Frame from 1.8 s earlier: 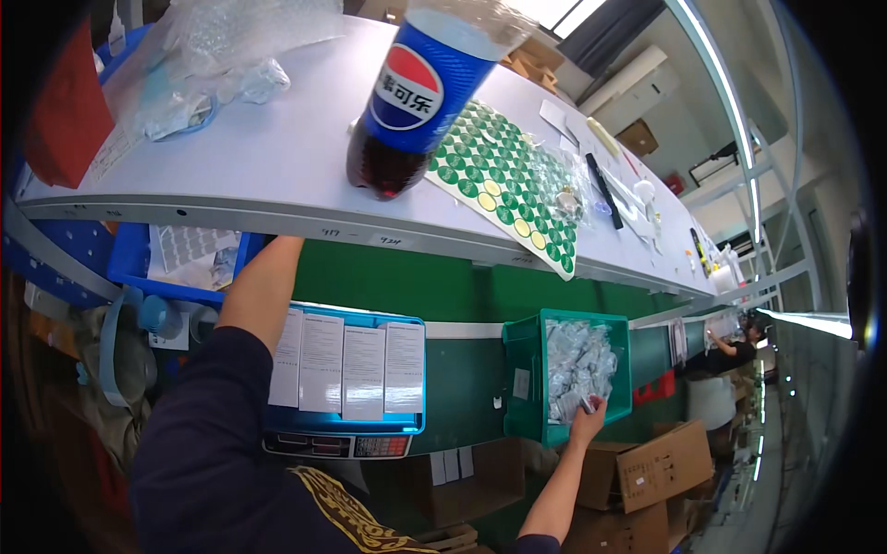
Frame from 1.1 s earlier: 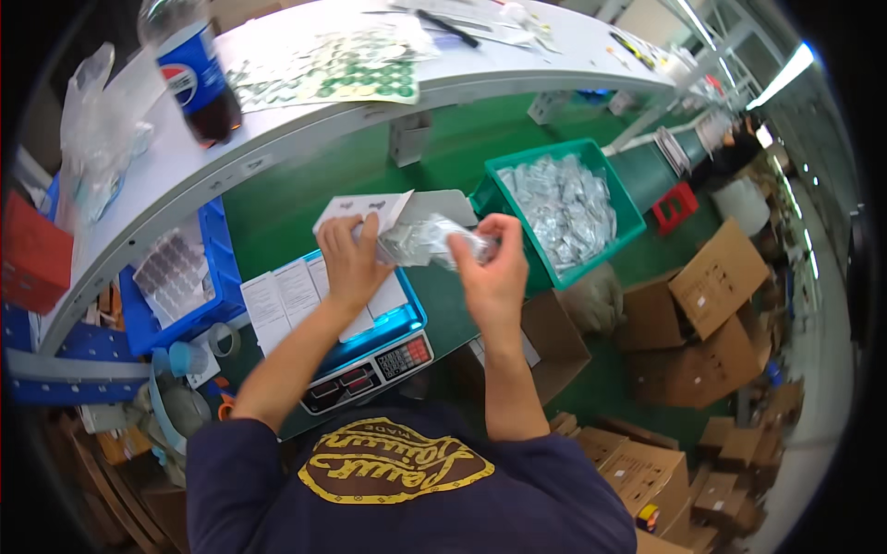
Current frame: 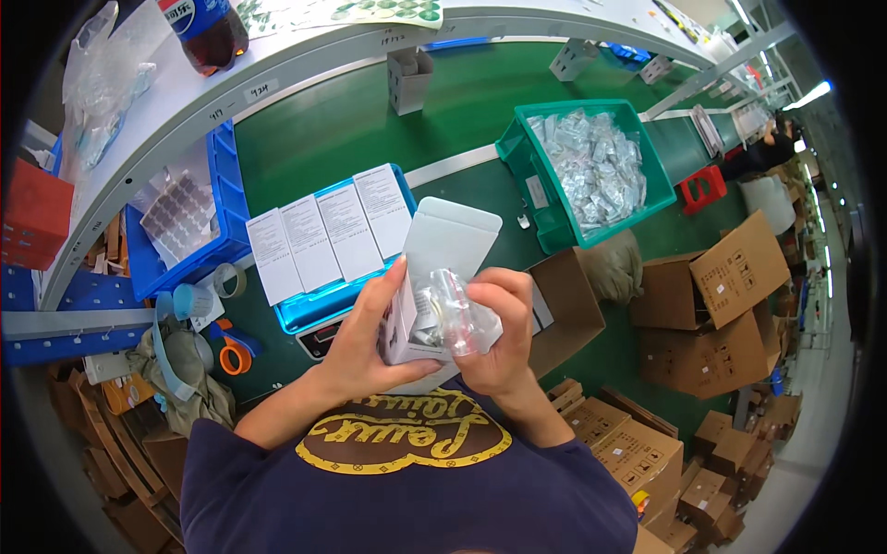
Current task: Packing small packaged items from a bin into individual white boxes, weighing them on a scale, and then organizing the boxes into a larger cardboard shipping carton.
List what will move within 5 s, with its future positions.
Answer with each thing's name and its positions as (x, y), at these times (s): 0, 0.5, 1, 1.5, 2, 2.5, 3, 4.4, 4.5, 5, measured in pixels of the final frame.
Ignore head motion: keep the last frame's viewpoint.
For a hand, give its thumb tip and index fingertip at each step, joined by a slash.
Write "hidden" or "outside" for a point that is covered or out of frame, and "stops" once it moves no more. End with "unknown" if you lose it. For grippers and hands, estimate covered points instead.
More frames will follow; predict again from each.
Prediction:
white product box: (427, 305) (395, 318) (383, 339) (347, 340) (323, 311) (318, 232) stops
white product box: (409, 80) (409, 80) (409, 80) (409, 80) (409, 80) (409, 80) (454, 81) (427, 328) (440, 325) (445, 326)
small item in clear plastic bag: (455, 312) (406, 291) hidden hidden hidden hidden hidden hidden hidden hidden
small item in clear plastic bag: hidden hidden hidden hidden hidden (573, 194) (612, 191) (430, 281) hidden hidden
left hand: (435, 373)/(400, 262) (394, 355)/(380, 289) (387, 341)/(365, 275) (351, 342)/(321, 275) (301, 271)/(297, 247) (294, 160)/(280, 145) (399, 123)/(399, 85) (429, 317)/(408, 268) (438, 311)/(416, 261) (431, 298)/(413, 254)
right hand: (455, 321)/(477, 292) (404, 349)/(417, 279) (377, 305)/(372, 278) (351, 315)/(325, 285) (368, 274)/(373, 228) (566, 198)/(578, 183) (610, 183)/(623, 186) (436, 285)/(425, 261) (438, 279)/(424, 259) (451, 283)/(421, 262)

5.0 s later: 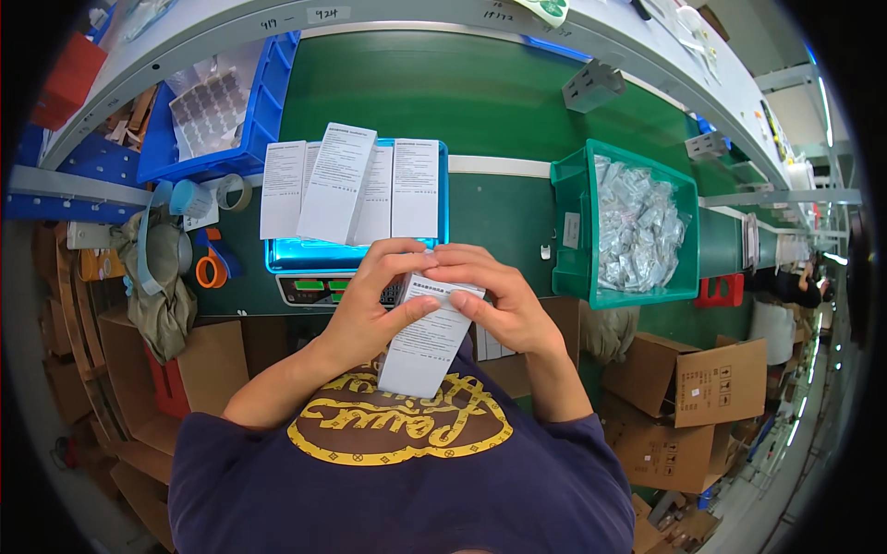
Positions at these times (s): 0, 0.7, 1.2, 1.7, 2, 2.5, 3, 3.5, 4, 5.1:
white product box: (337, 183) (337, 183) (354, 164) (351, 193) (359, 191) (358, 201) (533, 375) (515, 345) (483, 349) (453, 327)
white product box: (427, 334) (498, 240) stops
white product box: (281, 190) (281, 190) (281, 190) (250, 203) (269, 195) (231, 212) (468, 332) (490, 302) (474, 301) (453, 288)
white product box: (309, 166) (309, 166) (309, 166) (309, 166) (277, 185) (246, 199) (562, 367) (543, 329) (517, 333) (481, 315)
white product box: (376, 195) (376, 195) (376, 195) (376, 195) (381, 193) (403, 198) (582, 396) (544, 362) (507, 369) (474, 347)
white product box: (414, 187) (414, 187) (414, 187) (431, 190) (426, 184) (469, 197) (607, 416) (549, 380) (499, 384) (471, 364)
left hand: (424, 305)/(425, 253) (164, 247)/(160, 235) (338, 184)/(312, 156) (232, 203)/(228, 179) (254, 185)/(256, 167) (224, 233)/(226, 212) (455, 350)/(450, 304) (507, 301)/(496, 293) (492, 307)/(486, 290) (460, 320)/(466, 304)
right hand: (452, 301)/(430, 266) (538, 186)/(528, 192) (358, 175)/(380, 144) (421, 194)/(453, 173) (424, 190)/(456, 177) (503, 210)/(497, 215) (621, 436)/(623, 414) (550, 387)/(548, 383) (504, 386)/(498, 391) (468, 333)/(467, 332)

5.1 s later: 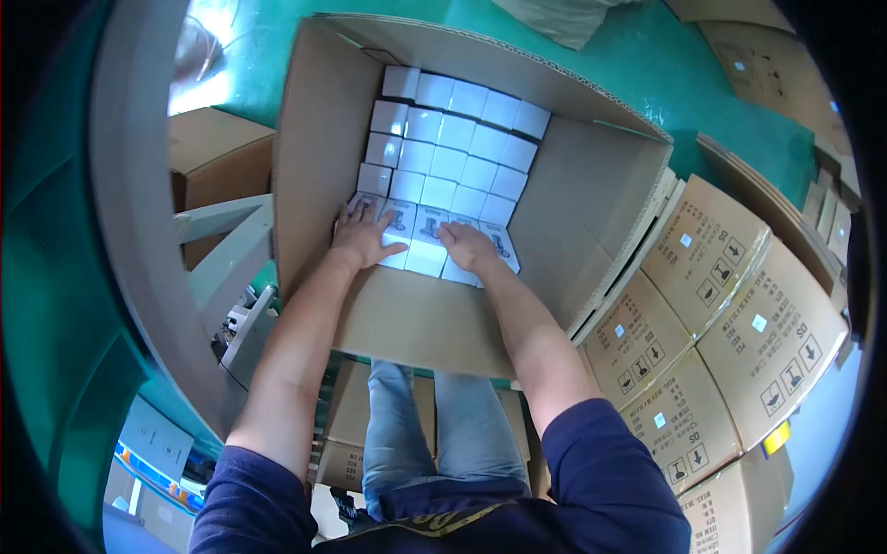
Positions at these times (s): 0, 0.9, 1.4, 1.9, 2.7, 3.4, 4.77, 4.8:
white product box: (155, 438) (129, 415) (191, 507) stops
white product box: hidden hidden hidden (40, 387) hidden outside outside outside
small item in clear plastic bag: hidden hidden hidden (118, 114) hidden outside hidden hidden
left hand: (403, 252)/(390, 215) (205, 545)/(191, 535) (100, 448)/(94, 430) (74, 377)/(57, 356) (140, 531)/(115, 516) outside outside outside
right hand: (444, 231)/(449, 218) (141, 424)/(80, 373) (176, 518)/(145, 497) (126, 177)/(111, 93) unknown

